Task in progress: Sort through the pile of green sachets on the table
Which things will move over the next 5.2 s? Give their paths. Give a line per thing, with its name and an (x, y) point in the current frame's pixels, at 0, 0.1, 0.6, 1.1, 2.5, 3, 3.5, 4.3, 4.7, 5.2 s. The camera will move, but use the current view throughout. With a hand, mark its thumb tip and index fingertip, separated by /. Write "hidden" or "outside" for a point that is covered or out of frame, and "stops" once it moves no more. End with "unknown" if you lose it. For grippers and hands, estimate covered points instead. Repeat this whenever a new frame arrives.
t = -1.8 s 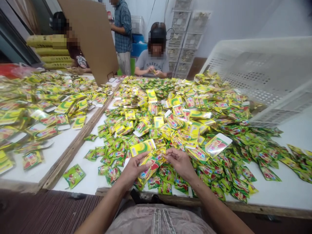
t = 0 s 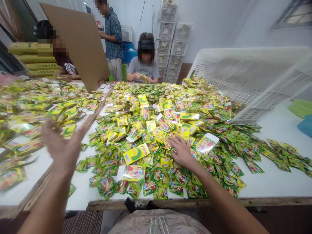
yellow printed carton: (132, 173) (132, 173) (132, 173) (132, 173) (140, 168) (144, 172) (145, 170) (147, 171) hidden hidden
small yellow sachets: hidden hidden (177, 151) (156, 156) (159, 162) (159, 159) (158, 157) hidden hidden hidden
right hand: (174, 152)/(166, 140) (175, 148)/(168, 141) (178, 148)/(178, 154) (160, 153)/(161, 157) (156, 161)/(161, 167) (155, 155)/(160, 157) (156, 159)/(159, 161) (148, 168)/(149, 159) (164, 141)/(163, 142) (158, 157)/(159, 159)

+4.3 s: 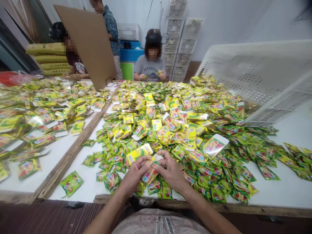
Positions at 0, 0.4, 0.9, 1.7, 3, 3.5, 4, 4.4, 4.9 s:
yellow printed carton: (139, 154) (139, 154) (139, 154) (139, 154) (142, 154) (147, 164) (151, 165) (148, 169) (148, 165)
small yellow sachets: hidden hidden (162, 157) (169, 146) (167, 152) (165, 151) (165, 149) (157, 155) hidden
left hand: (154, 166)/(155, 162) (102, 127)/(83, 122) (163, 155)/(159, 156) (154, 136)/(148, 138) (143, 161)/(143, 148) (149, 158)/(151, 155) (152, 158)/(154, 154) (152, 160)/(153, 156) (150, 157)/(152, 154)
right hand: (153, 166)/(154, 158) (169, 140)/(169, 141) (163, 156)/(164, 158) (167, 145)/(168, 144) (166, 149)/(166, 147) (162, 148)/(161, 145) (159, 148)/(162, 148) (156, 154)/(157, 155) (152, 161)/(154, 159)

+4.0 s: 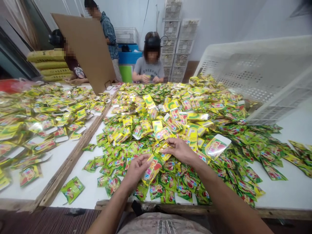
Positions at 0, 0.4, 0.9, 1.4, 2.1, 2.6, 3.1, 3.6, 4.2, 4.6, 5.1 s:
yellow printed carton: (163, 134) (163, 134) (163, 134) (163, 134) (163, 134) (163, 134) (163, 134) (163, 134) (158, 138) (150, 151) (151, 157)
small yellow sachets: (165, 151) (158, 158) hidden hidden hidden hidden hidden hidden hidden hidden hidden
small yellow sachets: hidden hidden hidden hidden hidden (155, 157) (156, 158) (164, 157) (182, 144) (169, 143) (162, 147)
right hand: (160, 151)/(162, 151) (157, 156)/(158, 158) (153, 164)/(155, 162) (167, 143)/(165, 140) (161, 146)/(161, 145) (156, 156)/(157, 155) (156, 157)/(159, 156) (163, 152)/(163, 151) (179, 142)/(181, 139) (168, 140)/(171, 137) (158, 146)/(159, 143)

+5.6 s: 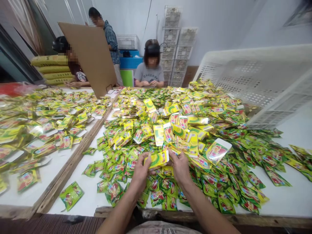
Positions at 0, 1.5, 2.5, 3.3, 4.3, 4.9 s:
yellow printed carton: (158, 159) (152, 166) (148, 172) hidden hidden hidden
small yellow sachets: (173, 151) (163, 154) hidden hidden hidden hidden
small yellow sachets: hidden hidden hidden hidden (147, 158) (152, 162)
left hand: (155, 159)/(152, 154) (153, 164)/(154, 160) (149, 167)/(151, 164) unknown
right hand: (168, 149)/(170, 145) (162, 156)/(161, 155) (157, 160)/(160, 154) (156, 151)/(156, 147) (148, 154)/(148, 153) (153, 160)/(153, 157)

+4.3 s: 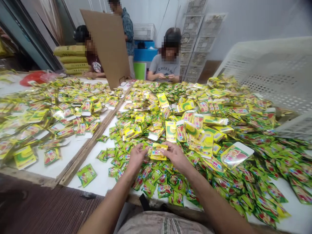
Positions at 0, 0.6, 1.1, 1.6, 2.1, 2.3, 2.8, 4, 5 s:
yellow printed carton: (156, 133) (156, 133) (156, 133) (154, 137) (159, 162) (162, 163) (168, 168) (167, 187) (150, 167)
small yellow sachets: (158, 152) (162, 157) (169, 157) (182, 151) (171, 156) (173, 147) (168, 153) hidden hidden
left hand: (151, 146)/(147, 148) (161, 159)/(160, 153) (166, 157)/(161, 149) (146, 142)/(149, 140) (162, 161)/(162, 151) (165, 165)/(164, 155) (168, 169)/(168, 158) (170, 204)/(169, 188) (154, 156)/(152, 150)
right hand: (160, 149)/(159, 148) (164, 155)/(164, 152) (168, 154)/(169, 159) (178, 149)/(176, 150) (168, 151)/(167, 153) (170, 146)/(170, 147) (163, 153)/(165, 151) (165, 185)/(166, 185) (165, 189)/(156, 186)

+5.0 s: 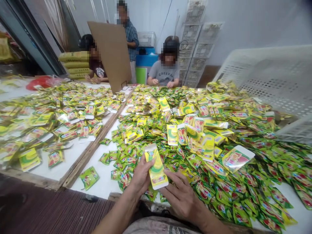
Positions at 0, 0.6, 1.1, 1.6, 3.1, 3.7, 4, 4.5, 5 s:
yellow printed carton: (156, 166) (163, 177) (162, 175) (163, 177) (155, 164) hidden hidden hidden hidden
left hand: (157, 158)/(155, 152) (164, 172)/(162, 156) (156, 162)/(164, 160) (158, 164)/(158, 154) (154, 169)/(157, 158) (123, 141)/(116, 137) (174, 159)/(174, 160) (160, 146)/(160, 148) (159, 150)/(157, 156)
right hand: (169, 191)/(159, 188) (165, 164)/(166, 164) (169, 166)/(169, 165) (171, 167)/(170, 168) (159, 168)/(156, 166) (180, 152)/(179, 147) (191, 150)/(189, 147) (183, 153)/(182, 148) (176, 154)/(179, 155)

